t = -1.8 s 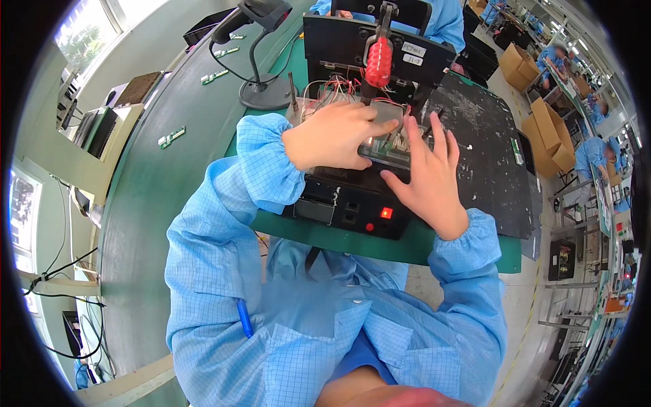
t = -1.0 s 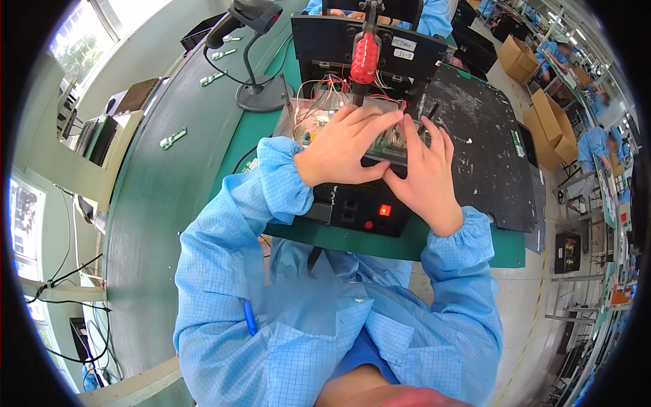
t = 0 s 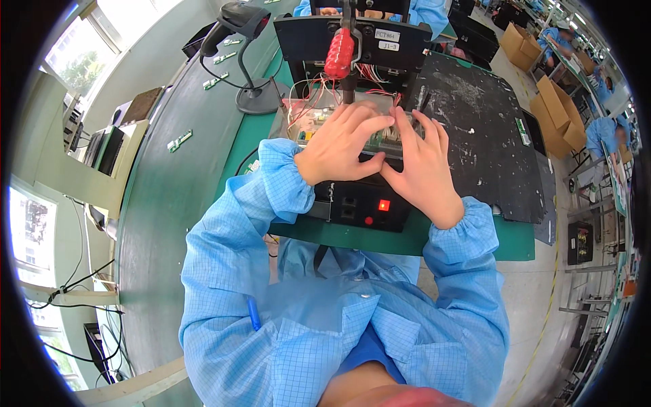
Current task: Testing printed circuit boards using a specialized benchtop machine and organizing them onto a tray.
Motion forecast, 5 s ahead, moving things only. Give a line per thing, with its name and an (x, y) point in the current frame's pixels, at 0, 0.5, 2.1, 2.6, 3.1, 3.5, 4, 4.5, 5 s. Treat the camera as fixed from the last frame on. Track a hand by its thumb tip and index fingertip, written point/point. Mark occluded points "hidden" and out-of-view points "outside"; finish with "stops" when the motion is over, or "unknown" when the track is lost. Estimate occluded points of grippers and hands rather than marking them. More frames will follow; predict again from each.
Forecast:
green circuit board: (373, 141) (373, 141) (373, 141) (373, 141) (381, 141) (379, 184) (213, 118) (272, 45) (276, 46)
green circuit board: (523, 131) (523, 131) (523, 131) (523, 131) (523, 131) (523, 131) (517, 125) (499, 166) (497, 153)
red-handled clamp lever: (340, 54) (340, 54) (342, 55) hidden hidden hidden hidden hidden outside
left hand: (378, 155)/(390, 116) (376, 154)/(391, 120) (372, 40)/(364, 19) outside (376, 160)/(369, 130) (352, 186)/(362, 180) (215, 113)/(220, 110) (267, 43)/(274, 42) (278, 43)/(284, 39)

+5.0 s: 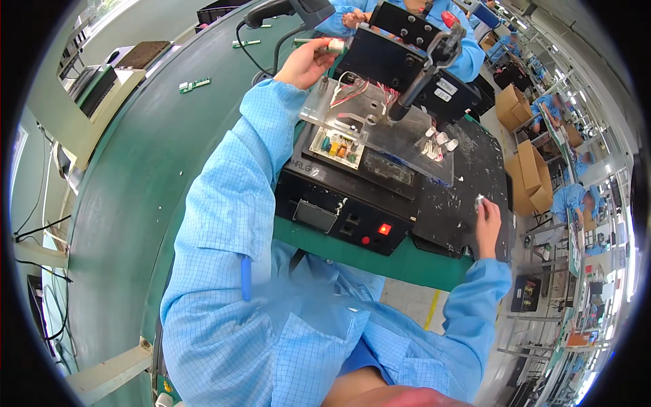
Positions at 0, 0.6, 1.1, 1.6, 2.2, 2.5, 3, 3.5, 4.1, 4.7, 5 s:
green circuit board: (320, 44) (163, 129) (156, 135) (148, 142) (163, 130) stops
green circuit board: (479, 203) (372, 169) (375, 161) (371, 160) (392, 169) stops
scuffed black tray sheet: (466, 185) (466, 185) (466, 185) (466, 185) (466, 185) (466, 185) (474, 194) (490, 201) (543, 295) (524, 257) (509, 251)
left hand: (323, 41)/(329, 40) (160, 127)/(168, 119) (151, 134)/(152, 124) (140, 136)/(143, 136) (357, 275)/(372, 254) (411, 247)/(409, 243) (422, 241)/(427, 237) (444, 244)/(447, 243) (465, 297)/(465, 293) (449, 297)/(445, 298) (447, 299)/(446, 300)
right hand: (478, 209)/(482, 202) (378, 173)/(379, 159) (377, 163)/(375, 152) (375, 169)/(371, 154) (474, 229)/(482, 224) (498, 226)/(503, 234) (498, 223)/(503, 231) (519, 246)/(521, 252) (497, 347)/(497, 340) (497, 282)/(498, 283) (473, 268)/(470, 266)

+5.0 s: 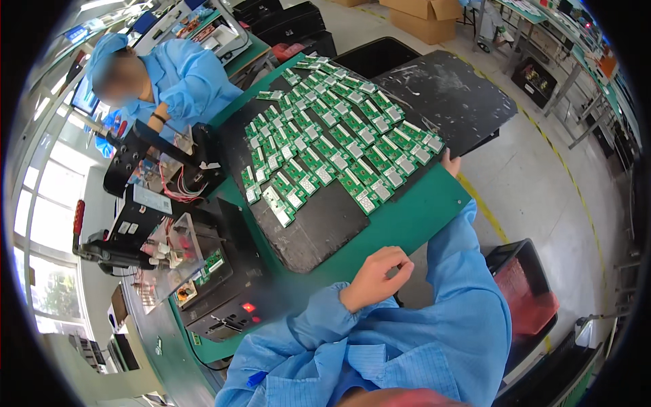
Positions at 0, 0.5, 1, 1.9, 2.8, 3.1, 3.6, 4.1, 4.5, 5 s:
scuffed black tray sheet: (450, 100) (441, 114) stops
red-handled clamp lever: (78, 217) (78, 217) (90, 240) (118, 285) (113, 296) stops
left hand: (407, 266)/(405, 268) (410, 266)/(407, 268) (377, 345)/(372, 340) (129, 270)/(111, 263) (184, 275)/(191, 251) (182, 276)/(194, 252) (196, 275)/(195, 250) (185, 278)/(193, 249) (192, 279)/(194, 254) (184, 278)/(193, 255)
right hand: (447, 149)/(444, 150) (416, 190)/(407, 199) (384, 270)/(384, 276) (287, 336)/(294, 336) (201, 290)/(167, 261) (212, 284)/(174, 254) (211, 281)/(177, 254) (218, 278)/(181, 251) (213, 282)/(174, 256) (215, 281)/(179, 253)

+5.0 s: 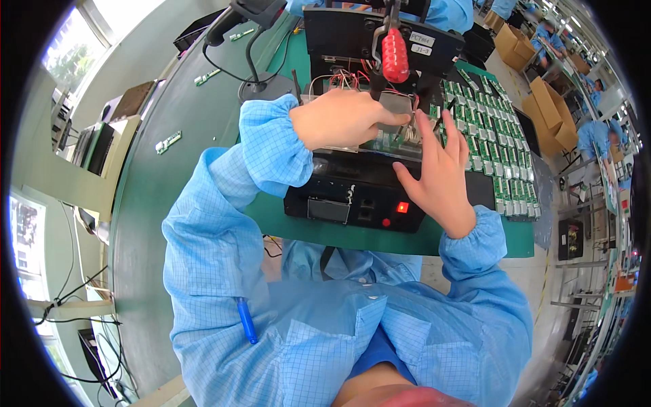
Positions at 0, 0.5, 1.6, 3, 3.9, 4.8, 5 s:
left hand: (369, 125)/(406, 121) (369, 132)/(398, 122) (371, 125)/(404, 119) (375, 122)/(400, 118) (431, 174)/(437, 140) (433, 174)/(441, 139) (433, 174)/(442, 140)
right hand: (406, 159)/(428, 111) (404, 160)/(425, 110) (393, 158)/(424, 108) (405, 152)/(427, 105) (404, 120)/(405, 117) stops

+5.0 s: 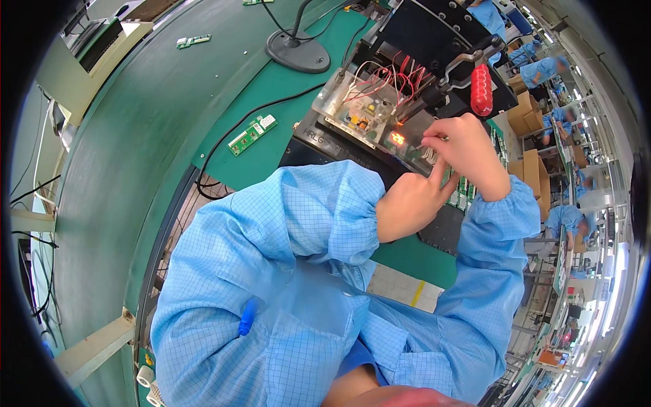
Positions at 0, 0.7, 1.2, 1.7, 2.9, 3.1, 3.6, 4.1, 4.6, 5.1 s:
green circuit board: (414, 152) (414, 152) (414, 152) (414, 152) (423, 188) (316, 181) (336, 7) (307, 26) (138, 111) (143, 107)
green circuit board: hidden hidden hidden hidden (449, 191) (449, 191) (430, 221) (401, 160) (387, 143) (405, 156)
left hand: (429, 198)/(449, 172) (427, 197)/(445, 169) (428, 196)/(440, 175) (426, 200)/(438, 178) (395, 183)/(403, 178) (338, 164)/(336, 154) (337, 7)/(342, 9) (302, 25)/(306, 25) (137, 105)/(138, 102) outside
right hand: (425, 142)/(427, 137) (425, 140)/(426, 136) (425, 139)/(427, 135) (427, 140)/(430, 135) (551, 157)/(543, 159) (472, 205)/(471, 186) (426, 228)/(424, 215) (400, 169)/(406, 153) (388, 146)/(393, 138) (406, 214)/(408, 208)

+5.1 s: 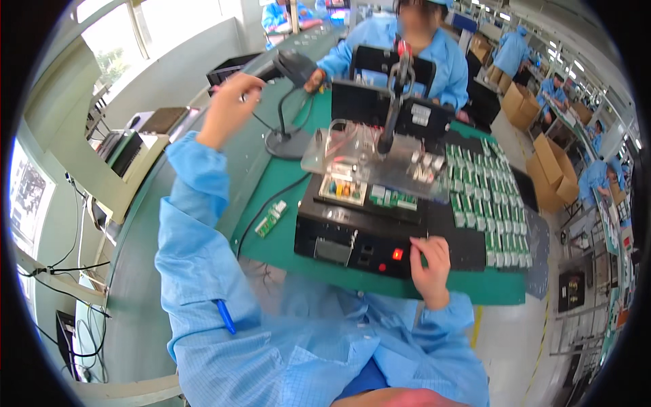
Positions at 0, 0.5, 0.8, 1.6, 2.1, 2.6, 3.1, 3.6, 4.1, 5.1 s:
green circuit board: (180, 207) (185, 203) (183, 211) (264, 116) (311, 98) (330, 101) (264, 143) (239, 165) (255, 163) (203, 177)
left hand: (252, 92)/(255, 86) (186, 192)/(181, 184) (183, 217)/(176, 212) (271, 114)/(272, 111) (315, 92)/(321, 93) (335, 98)/(337, 97) (256, 151)/(259, 148) (247, 162)/(244, 161) (262, 171)/(258, 167) (198, 188)/(199, 176)
right hand: (416, 248)/(414, 241) (442, 261)/(442, 256) (443, 262)/(441, 257) (447, 261)/(446, 256) (446, 261)/(445, 256) (444, 260)/(443, 257) (442, 260)/(440, 256) (445, 264)/(443, 260) (446, 265)/(446, 261) (439, 261)/(438, 257)

